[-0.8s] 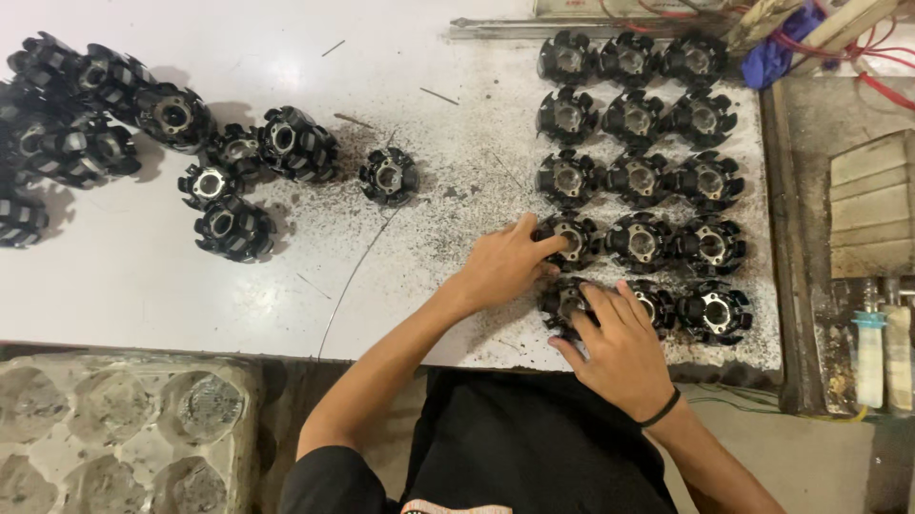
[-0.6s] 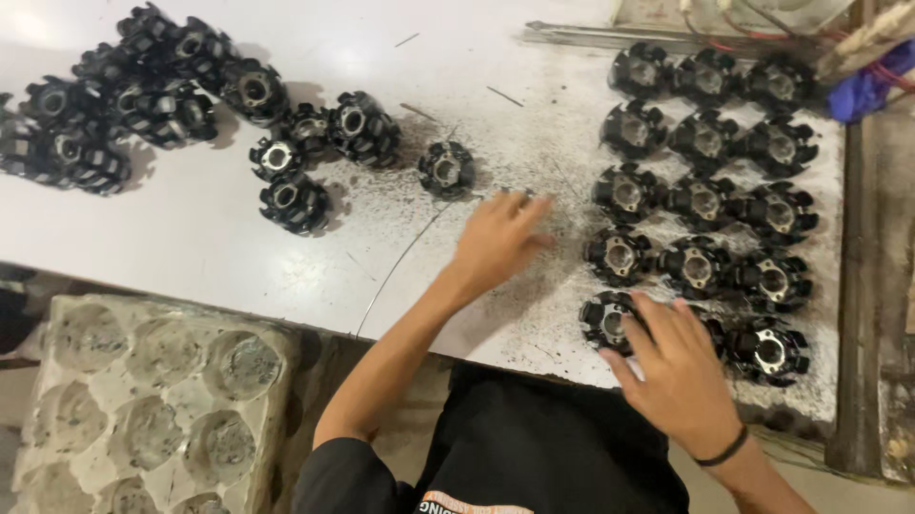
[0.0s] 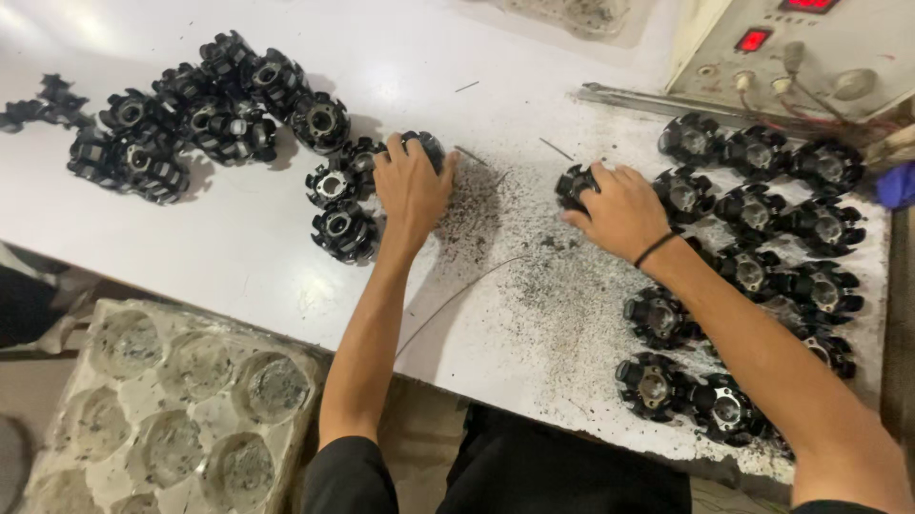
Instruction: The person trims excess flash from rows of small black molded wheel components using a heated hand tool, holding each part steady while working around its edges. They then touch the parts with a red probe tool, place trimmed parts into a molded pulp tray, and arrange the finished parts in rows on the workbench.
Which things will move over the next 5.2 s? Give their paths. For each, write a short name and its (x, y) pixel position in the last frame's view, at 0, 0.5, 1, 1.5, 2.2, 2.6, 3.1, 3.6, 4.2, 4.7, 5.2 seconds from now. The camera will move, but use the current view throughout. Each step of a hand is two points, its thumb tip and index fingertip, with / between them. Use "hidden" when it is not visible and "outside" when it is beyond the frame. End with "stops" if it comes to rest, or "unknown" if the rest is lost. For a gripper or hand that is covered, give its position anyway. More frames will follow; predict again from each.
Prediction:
black molded wheel component: (579, 187) (607, 134) (628, 124) (636, 133) stops
black molded wheel component: (416, 151) (596, 202) (614, 182) (618, 186) (626, 186) stops
black molded wheel component: hidden (418, 168) (418, 168) (429, 165) (593, 253) (610, 248) stops
black molded wheel component: hidden hidden hidden hidden (478, 214) (591, 330) (599, 311) stops
black molded wheel component: (342, 228) (342, 228) (342, 228) (342, 228) (342, 228) (342, 228) (342, 228) (547, 373) (583, 383) (588, 373) (588, 373)
black molded wheel component: hidden hidden hidden hidden hidden hidden hidden (362, 244) (362, 244) (369, 235) (498, 186)
left hand: (455, 157)/(417, 150) (577, 181)/(593, 155) (622, 155)/(627, 130) (461, 177)/(426, 164) (497, 251)/(477, 230) (589, 310)/(590, 283) (462, 228)/(439, 200) (515, 385)/(539, 359) (581, 343)/(596, 317) (408, 245)/(365, 219) (402, 181)/(383, 166)
right hand: (570, 224)/(594, 210) (593, 232)/(608, 205) (588, 208)/(617, 203) (603, 219)/(628, 196) (595, 292)/(606, 264) (591, 340)/(605, 309) (591, 359)/(610, 320) (594, 348)/(603, 318) (568, 417)/(591, 382) (556, 332)/(569, 296) (513, 213)/(515, 184)

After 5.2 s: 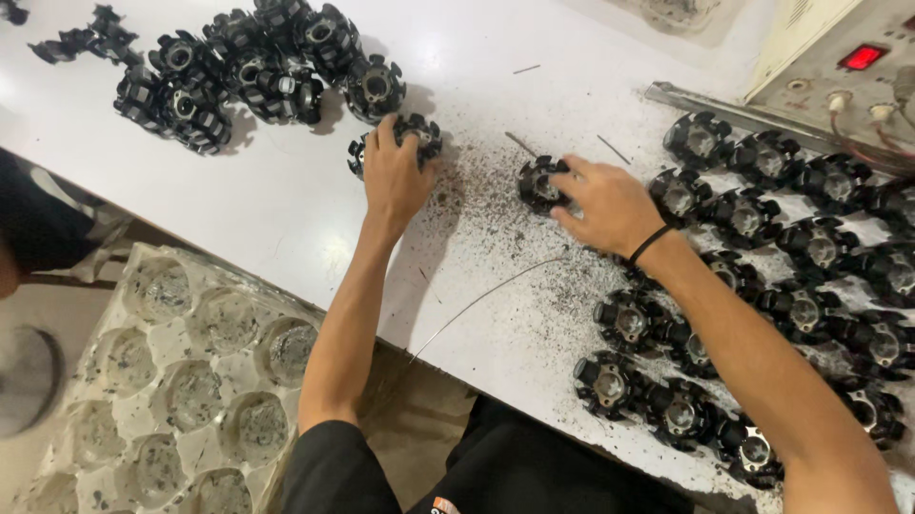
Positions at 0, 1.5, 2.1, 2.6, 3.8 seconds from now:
black molded wheel component: (545, 184) (640, 129) stops
black molded wheel component: (417, 138) (616, 178) stops
black molded wheel component: (366, 156) (366, 156) (391, 171) (564, 322) (573, 303)
black molded wheel component: (375, 86) (405, 103) (572, 245) (590, 237) (590, 237)
black molded wheel component: hidden hidden (441, 127) (441, 127) (549, 363)
left hand: (443, 164)/(425, 145) (441, 119)/(408, 116) (426, 184)/(387, 165) (508, 281)/(529, 261) (568, 414)/(547, 364)
right hand: (555, 213)/(561, 183) (595, 215)/(617, 192) (573, 283)/(585, 256) (577, 319)/(572, 289) (577, 337)/(572, 314)

